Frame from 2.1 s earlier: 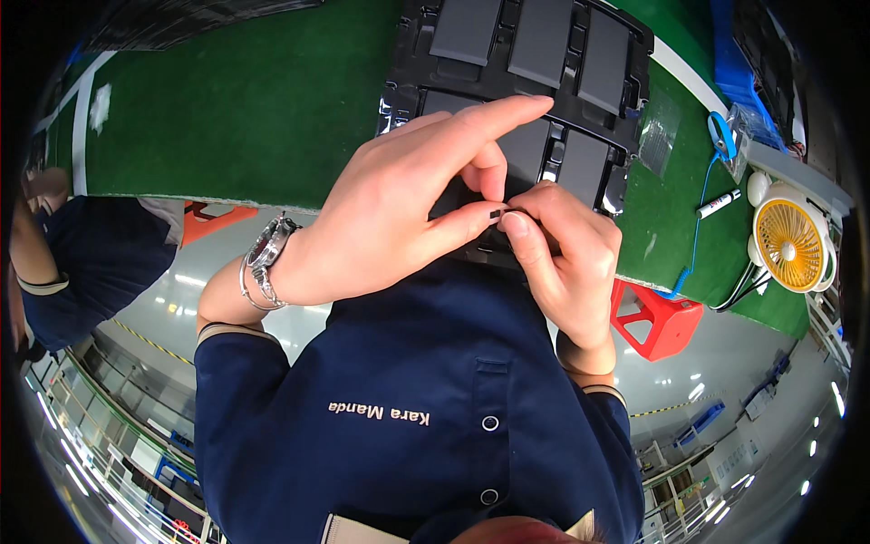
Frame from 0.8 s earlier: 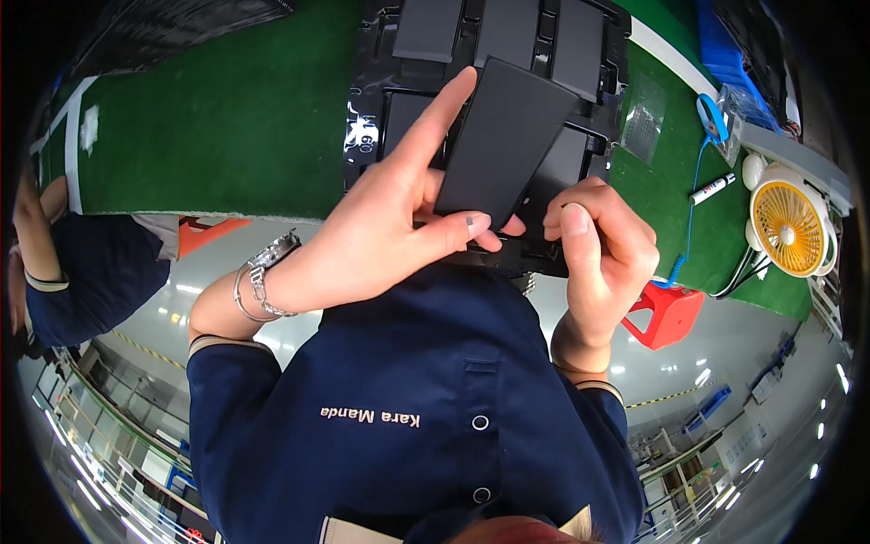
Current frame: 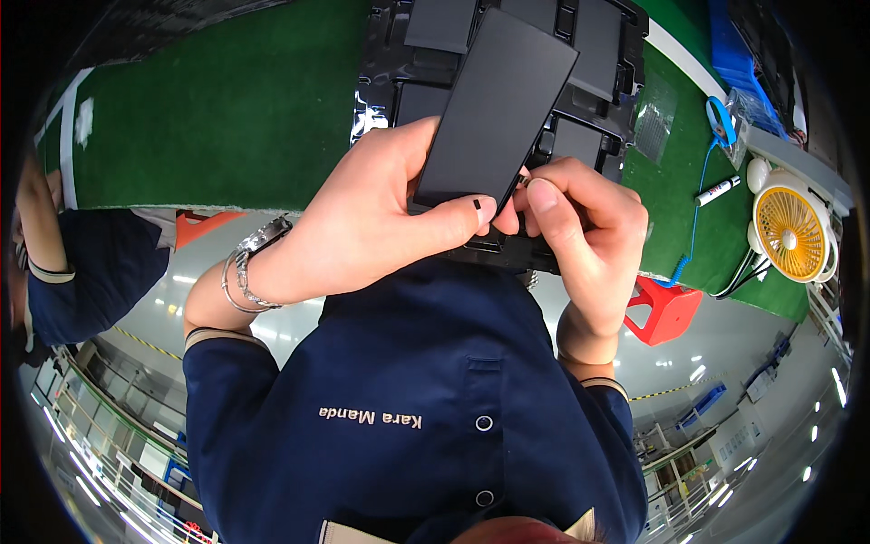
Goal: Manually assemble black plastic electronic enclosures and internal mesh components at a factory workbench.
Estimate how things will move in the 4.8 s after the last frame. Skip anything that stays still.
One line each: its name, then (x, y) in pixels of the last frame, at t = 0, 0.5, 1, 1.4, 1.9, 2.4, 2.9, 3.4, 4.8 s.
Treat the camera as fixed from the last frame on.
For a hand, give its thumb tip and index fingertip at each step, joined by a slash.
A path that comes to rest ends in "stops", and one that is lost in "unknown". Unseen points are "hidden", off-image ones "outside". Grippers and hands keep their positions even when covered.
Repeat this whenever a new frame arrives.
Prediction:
flat black battery pack: (498, 112) (500, 114) (499, 116) (496, 152) (498, 188) (521, 153) (521, 153) (521, 153) hidden
flat black battery pack: (575, 143) (575, 143) (575, 143) (575, 143) (575, 143) (575, 143) (575, 143) (575, 143) (524, 130)
left hand: (480, 209)/(504, 178) (479, 211)/(506, 178) (478, 213)/(502, 179) (471, 199)/(502, 162) (467, 232)/(524, 153) (486, 223)/(537, 134) (473, 194)/(548, 100) (478, 200)/(553, 108) (524, 222)/(536, 195)
right hand: (528, 185)/(524, 193) (527, 184)/(523, 197) (521, 183)/(519, 197) (582, 162)/(575, 177) (608, 169)/(593, 180) (567, 194)/(566, 198) (507, 209)/(526, 214) (512, 210)/(536, 225) (557, 200)/(552, 208)

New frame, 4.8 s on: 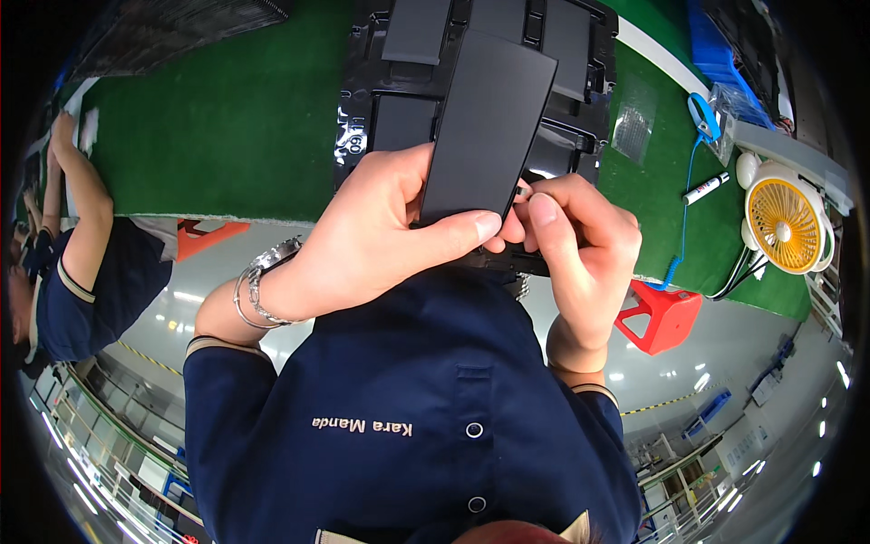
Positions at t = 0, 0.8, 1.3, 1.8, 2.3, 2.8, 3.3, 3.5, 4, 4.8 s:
flat black battery pack: (487, 129) (492, 136) (494, 138) (450, 128) (455, 131) (448, 140) (458, 139) (462, 141) (468, 148) (590, 165)
narrow strip of black adhesive pads: hidden hidden hidden (616, 153) (657, 192) stops
left hand: (493, 218)/(507, 194) (467, 224)/(487, 203) (467, 225)/(488, 203) (458, 209)/(473, 164) (473, 213)/(459, 138) (473, 224)/(449, 145) (474, 229)/(449, 127) (474, 227)/(453, 127) (479, 215)/(480, 149) (464, 231)/(477, 172)

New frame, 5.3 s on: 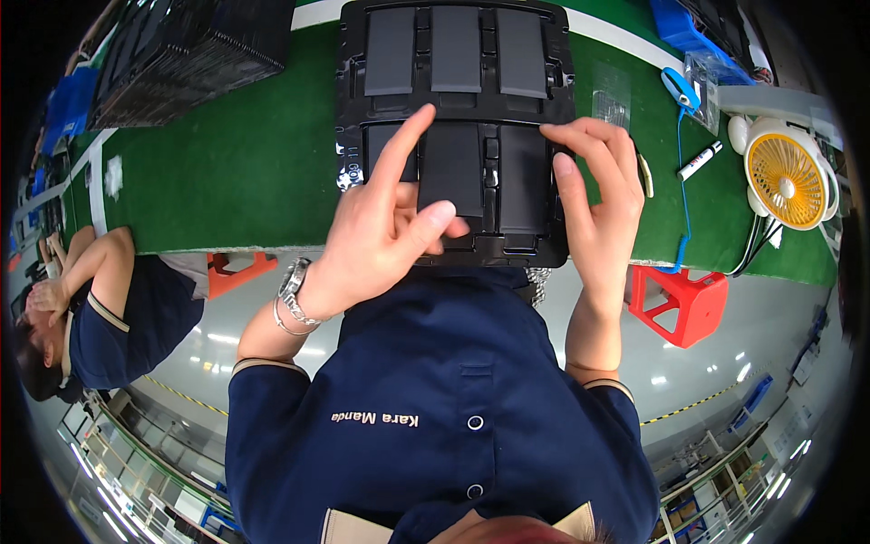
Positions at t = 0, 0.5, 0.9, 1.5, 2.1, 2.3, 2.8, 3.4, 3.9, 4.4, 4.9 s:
flat black battery pack: (450, 167) (452, 150) (455, 147) (449, 144) (489, 195) (490, 215) (462, 198) (444, 145) stops
flat black battery pack: (523, 177) (516, 140) stops
flat black battery pack: (382, 147) (382, 147) (382, 147) (382, 147) (382, 147) (382, 147) (382, 147) (382, 147) (379, 152) (400, 149) (403, 147)
left hand: (443, 217)/(428, 128) (475, 212)/(458, 152) (469, 206)/(441, 157) (472, 213)/(441, 144) (471, 197)/(502, 208) (482, 209)/(477, 242) (451, 195)/(451, 243) (393, 227)/(386, 182) (407, 212)/(405, 165) (429, 211)/(409, 165) (427, 211)/(404, 170)
right hand: (560, 159)/(554, 138) (497, 203)/(497, 197) (483, 196)/(493, 193) (485, 196)/(485, 198) (525, 153)/(522, 123) (506, 151)/(519, 172) (471, 156)/(492, 102) (502, 136)/(498, 114) (449, 194)/(449, 190) (443, 198)/(451, 194) (438, 202)/(447, 196)

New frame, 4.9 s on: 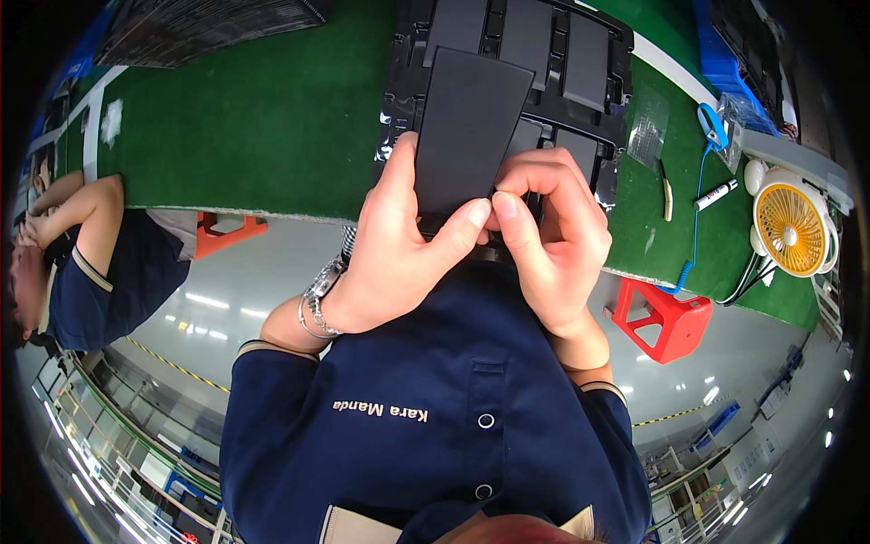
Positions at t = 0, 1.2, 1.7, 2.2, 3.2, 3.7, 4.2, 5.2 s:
flat black battery pack: (469, 131) (515, 214) (439, 168) (442, 143) stops
flat black battery pack: (457, 24) (457, 24) (457, 24) (449, 37) (480, 97) (488, 98) (485, 102) (461, 24)
left hand: (480, 202)/(458, 153) (497, 210)/(516, 263) (420, 218)/(412, 139) (422, 213)/(447, 155) (506, 179)/(487, 98) (510, 186)/(468, 99) (503, 181)/(480, 111) (444, 58)/(434, 18)
right hand: (493, 195)/(504, 190) (539, 161)/(548, 158) (513, 235)/(501, 163) (463, 56)/(459, 11) (532, 154)/(527, 154) (533, 157)/(525, 154) (532, 153)/(525, 148) (544, 60)/(557, 33)

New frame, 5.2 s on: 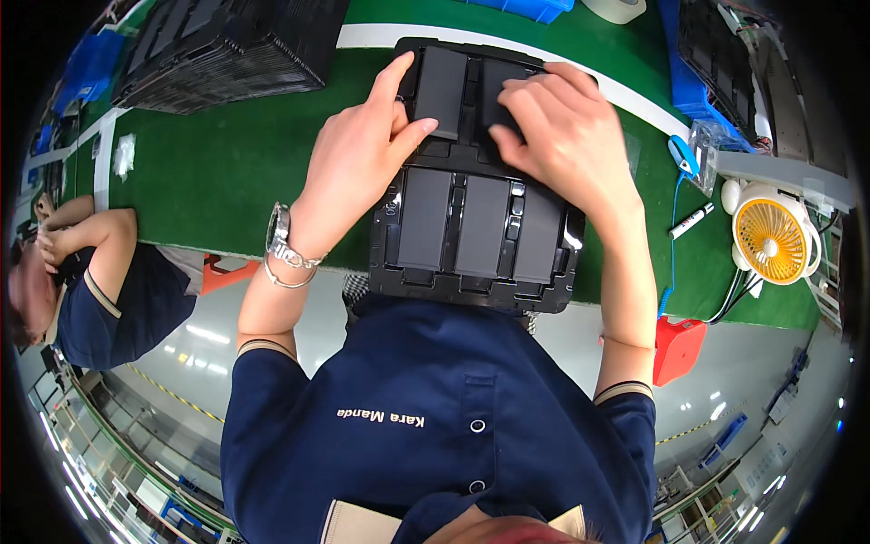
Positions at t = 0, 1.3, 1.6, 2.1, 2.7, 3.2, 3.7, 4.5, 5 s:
flat black battery pack: (496, 92) (480, 160) (482, 161) (485, 166) (519, 213) (501, 176) (499, 105) stops
flat black battery pack: (551, 117) (551, 117) (551, 117) (551, 117) (551, 117) (551, 117) (531, 134) (501, 161) (511, 159)
left hand: (426, 126)/(417, 87) (501, 229)/(469, 146) (497, 228)/(465, 143) (501, 239)/(474, 149) (494, 198)/(536, 217) (470, 178)/(499, 171) (508, 153)/(514, 134) (516, 226)/(503, 148) (516, 229)/(495, 149)
right hand: (513, 121)/(522, 97) (511, 208)/(509, 208) (510, 208)/(508, 210) (512, 215)/(514, 223) (552, 174)/(544, 141) (550, 154)/(568, 105) (586, 131)/(601, 127) (539, 208)/(531, 214) (529, 211)/(535, 209)

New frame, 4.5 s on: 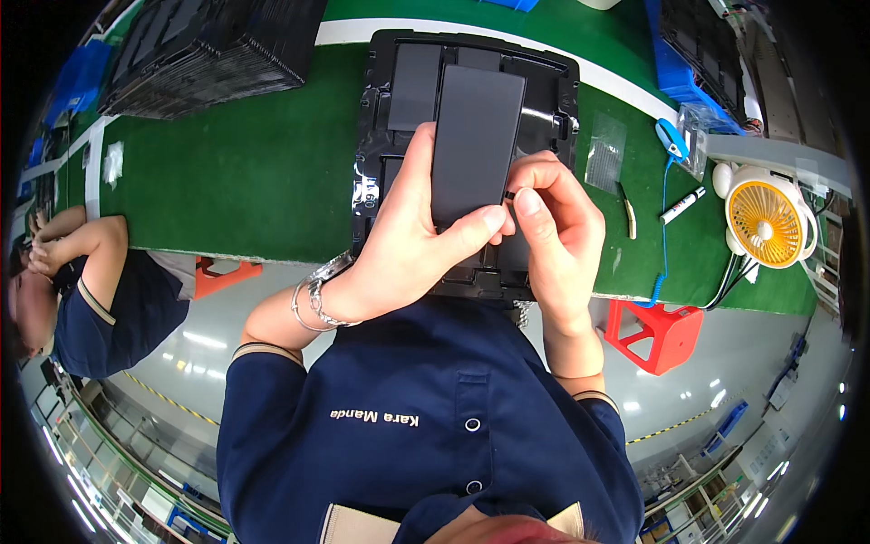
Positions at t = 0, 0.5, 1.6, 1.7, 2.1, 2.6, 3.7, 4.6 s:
flat black battery pack: (477, 147) (488, 145) (503, 205) (506, 208) (500, 188) (531, 103) stops
left hand: (495, 211)/(479, 133) (496, 215)/(471, 135) (502, 201)/(533, 228) (508, 211)/(537, 248) (480, 185)/(488, 180) (365, 179)/(351, 136) (118, 42)/(130, 29) (137, 33)/(140, 29)
right hand: (517, 191)/(510, 198) (508, 196)/(515, 194) (538, 163)/(539, 165) (536, 163)/(539, 170) (528, 157)/(517, 122) (555, 83)/(549, 60) (624, 168)/(628, 159) (638, 183)/(645, 185)

